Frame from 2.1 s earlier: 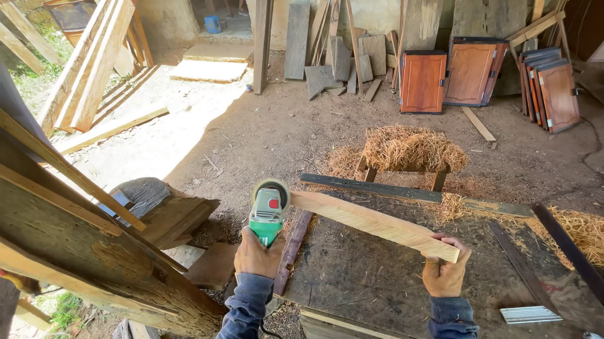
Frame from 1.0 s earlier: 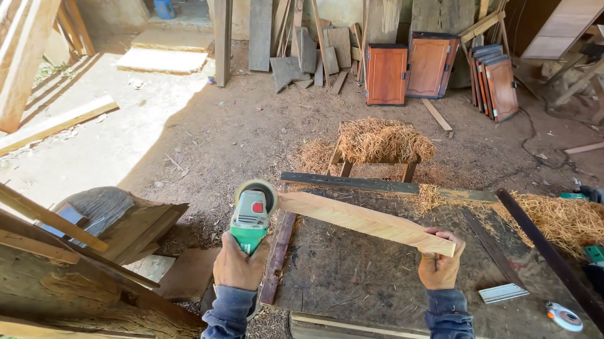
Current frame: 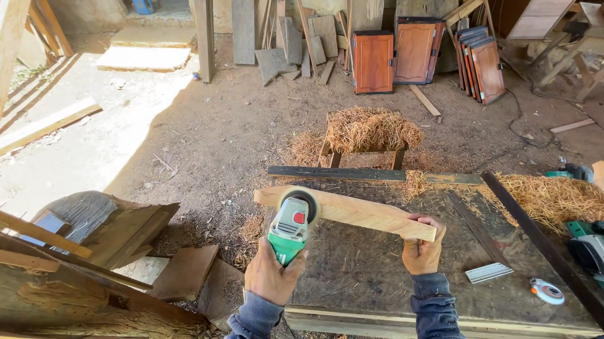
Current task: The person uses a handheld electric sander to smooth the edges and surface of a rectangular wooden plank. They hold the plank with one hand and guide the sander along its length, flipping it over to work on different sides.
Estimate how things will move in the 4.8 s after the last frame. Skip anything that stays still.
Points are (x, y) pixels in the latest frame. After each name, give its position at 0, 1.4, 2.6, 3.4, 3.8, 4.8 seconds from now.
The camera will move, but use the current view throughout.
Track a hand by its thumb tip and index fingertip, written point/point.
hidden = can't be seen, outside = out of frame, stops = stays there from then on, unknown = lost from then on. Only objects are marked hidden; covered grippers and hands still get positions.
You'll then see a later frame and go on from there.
green and silver electric disc sander: (289, 234) (285, 230) (230, 217) (279, 228) (263, 222) (256, 232)
left hand: (304, 254)/(276, 249) (298, 250)/(272, 245) (247, 234)/(224, 235) (294, 247)/(268, 241) (281, 239)/(251, 239) (273, 249)/(248, 248)

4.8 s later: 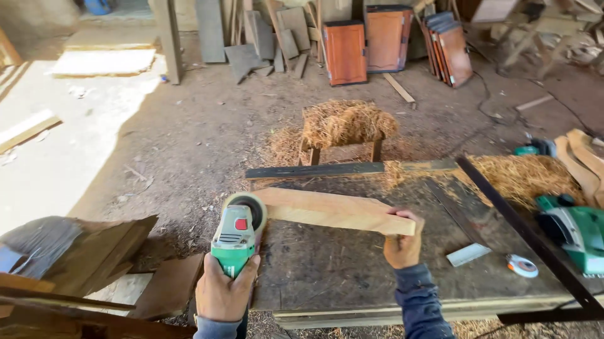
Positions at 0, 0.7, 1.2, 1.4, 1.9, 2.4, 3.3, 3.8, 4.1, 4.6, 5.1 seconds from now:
green and silver electric disc sander: (235, 243) (294, 246) (314, 249) (327, 249) (347, 252) (365, 254) (361, 258) (338, 255) (325, 252) (335, 258) (375, 261)
light tapered wooden plank: (327, 209) (326, 208) (333, 208) (332, 207) (326, 209) (320, 208) (317, 212) (314, 212) (321, 212) (316, 211) (313, 211)
left hand: (255, 259)/(229, 261) (314, 266)/(282, 264) (333, 270)/(299, 262) (343, 272)/(311, 262) (362, 275)/(330, 261) (380, 279)/(347, 265) (373, 282)/(343, 269) (351, 276)/(321, 267) (339, 274)/(309, 266) (352, 283)/(323, 270) (385, 287)/(355, 271)
right hand: (386, 232)/(401, 215) (386, 229)/(397, 213) (387, 229)/(399, 213) (387, 228)/(399, 213) (385, 228)/(399, 213) (385, 226)/(397, 213) (381, 229)/(396, 216) (380, 231)/(396, 216) (385, 232)/(399, 215) (386, 232)/(398, 216) (371, 233)/(393, 216)

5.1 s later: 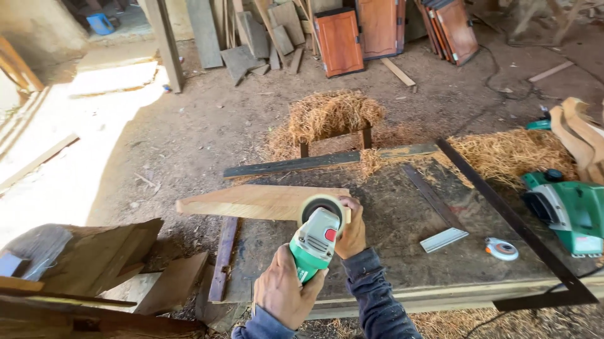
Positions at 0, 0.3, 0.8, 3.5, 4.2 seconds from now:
green and silver electric disc sander: (313, 247) (297, 243) (279, 242) (291, 257) (384, 250)
light tapered wooden plank: (264, 202) (266, 203) (262, 204) (311, 205) (322, 209)
left hand: (322, 270)/(294, 257) (309, 265)/(282, 257) (292, 263)/(262, 257) (309, 281)/(284, 246) (388, 280)/(357, 251)
right hand: (324, 220)/(342, 202) (330, 215)/(343, 202) (328, 216)/(345, 201) (395, 222)/(397, 201) (395, 226)/(405, 212)

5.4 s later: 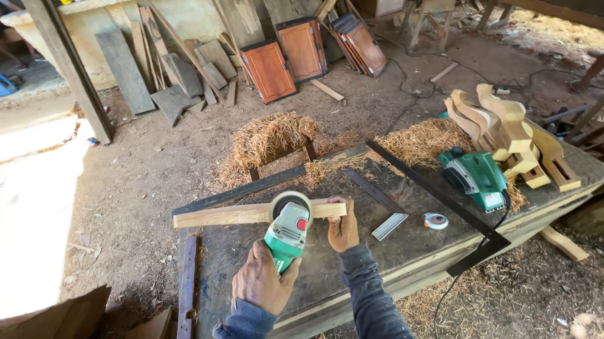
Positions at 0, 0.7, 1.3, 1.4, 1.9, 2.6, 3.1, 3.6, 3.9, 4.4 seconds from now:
green and silver electric disc sander: (286, 238) (262, 237) (249, 235) (247, 234) (235, 232) (218, 232) (213, 232) (202, 237) (190, 239) (177, 243)
light tapered wooden plank: (258, 214) (261, 211) (265, 211) (265, 211) (268, 209) (270, 207) (278, 208) stops
left hand: (296, 261)/(267, 253) (273, 257)/(244, 256) (263, 256)/(235, 257) (262, 255)/(232, 256) (251, 253)/(222, 256) (237, 251)/(208, 257) (231, 251)/(203, 255) (221, 253)/(192, 260) (210, 253)/(180, 262) (200, 256)/(170, 267)

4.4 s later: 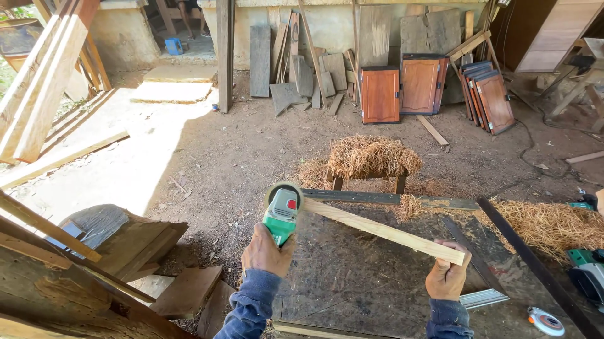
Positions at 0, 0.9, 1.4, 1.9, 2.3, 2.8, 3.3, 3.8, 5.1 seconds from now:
green and silver electric disc sander: (280, 218) (287, 220) (266, 216) (273, 218) (266, 220) (334, 247) (321, 243) (303, 234) (303, 236)
left hand: (294, 238)/(267, 236) (298, 240)/(274, 237) (281, 231)/(259, 234) (286, 235)/(265, 236) (282, 234)/(265, 235) (342, 267)/(317, 255) (332, 264)/(308, 253) (316, 253)/(290, 246) (315, 255)/(291, 248)

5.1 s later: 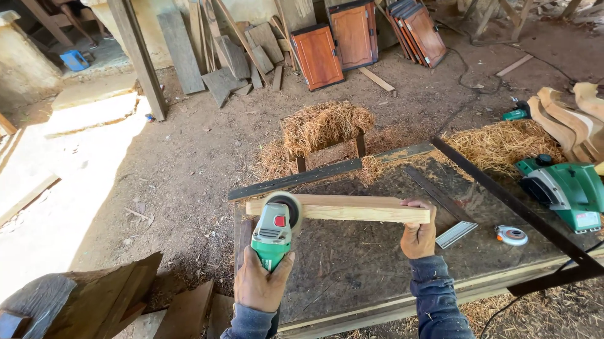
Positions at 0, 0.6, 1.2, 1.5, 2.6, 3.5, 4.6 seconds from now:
green and silver electric disc sander: (273, 240) (307, 243) (310, 245) (309, 248) (330, 245) (323, 251) (390, 259)
light tapered wooden plank: (338, 208) (340, 209) (342, 209) (339, 209) (337, 209) (337, 212) (323, 214)
left hand: (291, 256)/(264, 256) (323, 263)/(293, 257) (327, 265)/(298, 260) (325, 267)/(296, 263) (346, 264)/(317, 263) (340, 269)/(309, 266) (403, 284)/(367, 265)
right hand: (409, 220)/(412, 204) (411, 224)/(412, 207) (410, 223)/(413, 207) (408, 223)/(411, 207) (409, 224)/(410, 207) (407, 225)/(408, 208) (391, 226)/(405, 210)

